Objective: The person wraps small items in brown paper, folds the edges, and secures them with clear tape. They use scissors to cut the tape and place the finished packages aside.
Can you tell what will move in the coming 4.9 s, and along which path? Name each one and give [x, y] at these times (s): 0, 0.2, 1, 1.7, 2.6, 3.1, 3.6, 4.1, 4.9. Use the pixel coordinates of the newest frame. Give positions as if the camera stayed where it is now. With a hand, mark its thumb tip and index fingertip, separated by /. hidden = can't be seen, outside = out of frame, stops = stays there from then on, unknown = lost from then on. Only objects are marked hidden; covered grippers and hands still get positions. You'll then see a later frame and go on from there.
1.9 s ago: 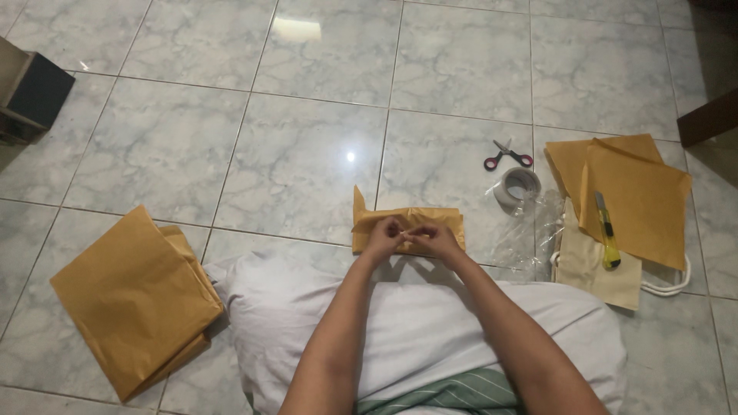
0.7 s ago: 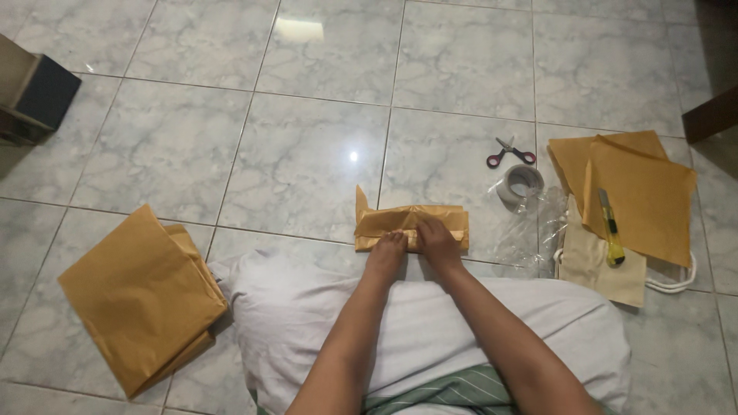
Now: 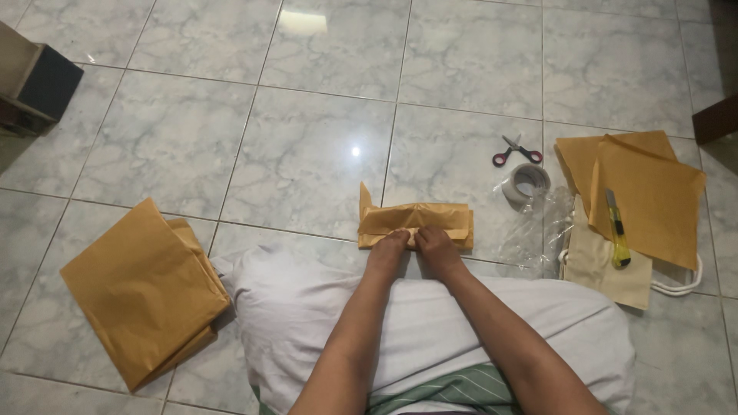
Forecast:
small brown paper package: [415, 226] [415, 225] [417, 226] [417, 230] [465, 242] [465, 232] [430, 221] [403, 222] [392, 218]
left hand: [400, 247]/[404, 240] [403, 247]/[409, 234] [405, 247]/[406, 237] [403, 216]/[390, 205] [458, 214]/[457, 195] [460, 188]/[460, 184] [431, 188]/[419, 176] [435, 238]/[440, 210] [434, 231]/[428, 225]
right hand: [420, 248]/[417, 240] [420, 250]/[416, 239] [403, 272]/[411, 240] [416, 217]/[415, 202] [508, 175]/[498, 169] [493, 170]/[502, 155] [456, 187]/[459, 179] [453, 223]/[456, 200] [444, 225]/[450, 218]

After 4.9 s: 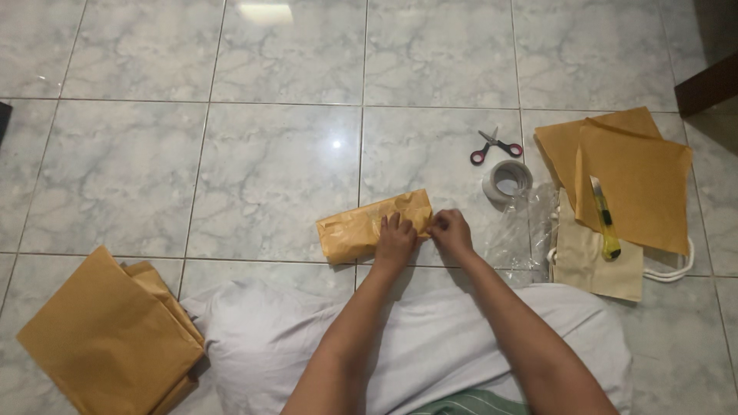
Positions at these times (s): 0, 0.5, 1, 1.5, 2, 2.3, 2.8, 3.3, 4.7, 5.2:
small brown paper package: [374, 227] [378, 218] [377, 216] [375, 215] [370, 216] [367, 206] [383, 199] [395, 198] [401, 207] [402, 201]
left hand: [418, 238]/[412, 232] [410, 244]/[408, 238] [410, 239]/[407, 230] [408, 241]/[415, 230] [408, 234]/[409, 220] [407, 236]/[407, 219] [391, 244]/[394, 237] [390, 248]/[391, 244] [404, 248]/[398, 239] [407, 250]/[409, 237]
right hand: [429, 229]/[435, 221] [430, 258]/[420, 245] [421, 236]/[420, 235] [418, 224]/[426, 203] [421, 217]/[423, 214] [410, 248]/[405, 235] [416, 242]/[408, 230] [415, 245]/[413, 239] [412, 235]/[418, 234] [413, 230]/[426, 223]

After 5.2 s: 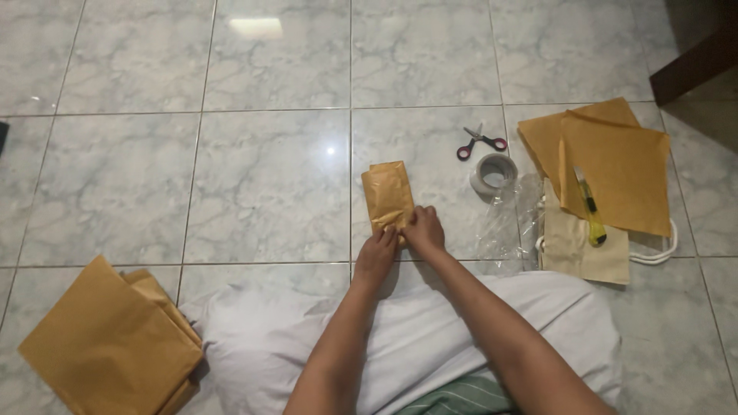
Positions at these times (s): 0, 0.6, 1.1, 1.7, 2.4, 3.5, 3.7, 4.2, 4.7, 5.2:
small brown paper package: [389, 201] [369, 217] [357, 249] [357, 253] [356, 251] [359, 250] stops
roll of clear tape: [494, 175] [451, 186] [419, 237] [413, 246] [418, 241] [420, 244] [429, 230] [424, 234] [425, 223] [432, 218]
left hand: [395, 247]/[396, 235] [393, 242]/[393, 234] [401, 259]/[386, 231] [422, 268]/[402, 243] [422, 269]/[402, 244] [401, 272]/[393, 243] [403, 250]/[384, 229] [407, 245]/[398, 228] [428, 215]/[427, 210] [428, 199]/[435, 196]
right hand: [402, 227]/[413, 220] [459, 186]/[463, 182] [426, 231]/[424, 214] [407, 241]/[414, 228] [424, 221]/[426, 219] [431, 209]/[434, 211] [431, 219]/[432, 221] [421, 218]/[419, 221] [440, 195]/[437, 192] [467, 169]/[480, 160]

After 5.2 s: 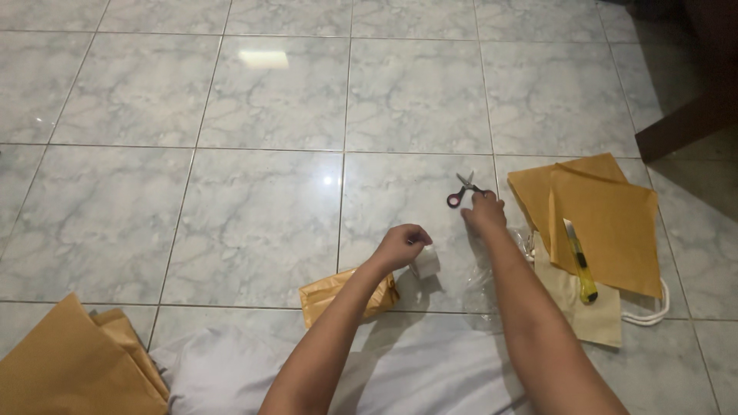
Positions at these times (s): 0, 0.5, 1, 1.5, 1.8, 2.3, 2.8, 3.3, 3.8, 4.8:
roll of clear tape: [426, 262] [422, 261] [420, 251] [425, 247] [424, 249] [425, 246] [425, 241] [422, 260] [429, 266] [429, 266]
scissors with black and pink handles: [468, 189] [469, 189] [472, 201] [476, 257] [455, 241] [460, 236] [474, 240] [468, 269] stops
left hand: [421, 243]/[429, 240] [429, 241]/[429, 240] [429, 233]/[427, 231] [433, 227]/[432, 225] [433, 229]/[432, 226] [431, 224]/[432, 223] [419, 212]/[423, 209] [411, 247]/[411, 239] [365, 300]/[366, 292] [379, 299]/[381, 289]
right hand: [461, 210]/[474, 201] [455, 190]/[496, 188] [467, 211]/[481, 204] [476, 281]/[479, 250] [471, 256]/[461, 233] [476, 248]/[471, 239] [481, 226]/[488, 206] [434, 224]/[431, 227] [406, 279]/[409, 269] [395, 291]/[413, 272]

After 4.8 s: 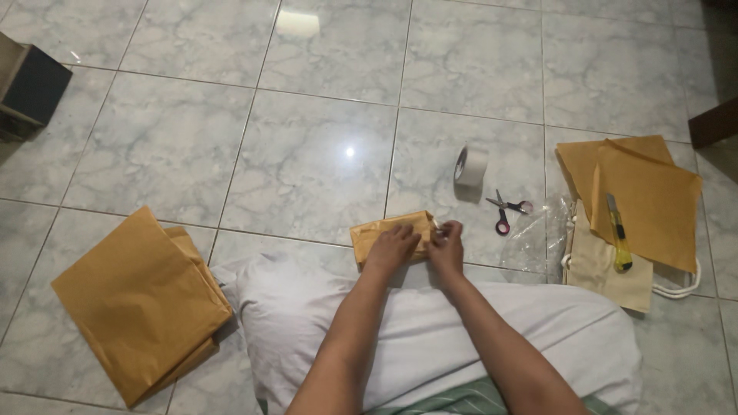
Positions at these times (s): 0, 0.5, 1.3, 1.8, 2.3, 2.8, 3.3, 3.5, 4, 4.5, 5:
small brown paper package: [393, 239] [392, 239] [390, 244] [389, 245] [389, 245] [391, 245] [392, 238] [394, 233] [405, 215] [402, 219] [392, 227]
left hand: [410, 246]/[413, 238] [411, 243]/[412, 231] [400, 260]/[407, 245] [399, 274]/[406, 248] [399, 279]/[407, 244] [401, 277]/[409, 242] [411, 265]/[410, 240] [424, 277]/[410, 235] [405, 221]/[395, 204] [396, 211]/[394, 208] [410, 212]/[400, 196]
right hand: [427, 239]/[446, 224] [424, 240]/[438, 226] [424, 224]/[424, 227] [421, 239]/[421, 241] [414, 240]/[419, 245] [412, 242]/[421, 246] [420, 236]/[423, 241] [418, 235]/[428, 238] [422, 239]/[422, 247] [414, 221]/[414, 228] [416, 236]/[412, 239]

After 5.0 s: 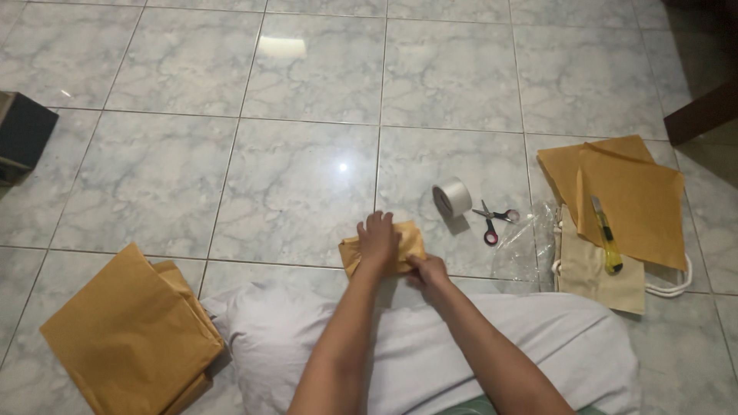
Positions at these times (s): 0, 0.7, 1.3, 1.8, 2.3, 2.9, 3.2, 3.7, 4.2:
roll of clear tape: [452, 198] [460, 223] [483, 223] [480, 228] [475, 234] [478, 234] [469, 238] [461, 239] [460, 236]
left hand: [401, 233]/[389, 217] [454, 233]/[436, 195] [461, 222]/[457, 200] [468, 240]/[441, 203] [458, 232]/[456, 209] [459, 242]/[456, 223] [454, 245]/[453, 230] [438, 224]/[437, 210] [438, 229]/[445, 215]
right hand: [409, 255]/[406, 258] [453, 247]/[464, 221] [470, 246]/[478, 218] [520, 239]/[489, 206] [454, 257]/[456, 247] [454, 255]/[463, 243] [448, 249]/[448, 245] [448, 248]/[450, 241] [446, 245]/[449, 237]

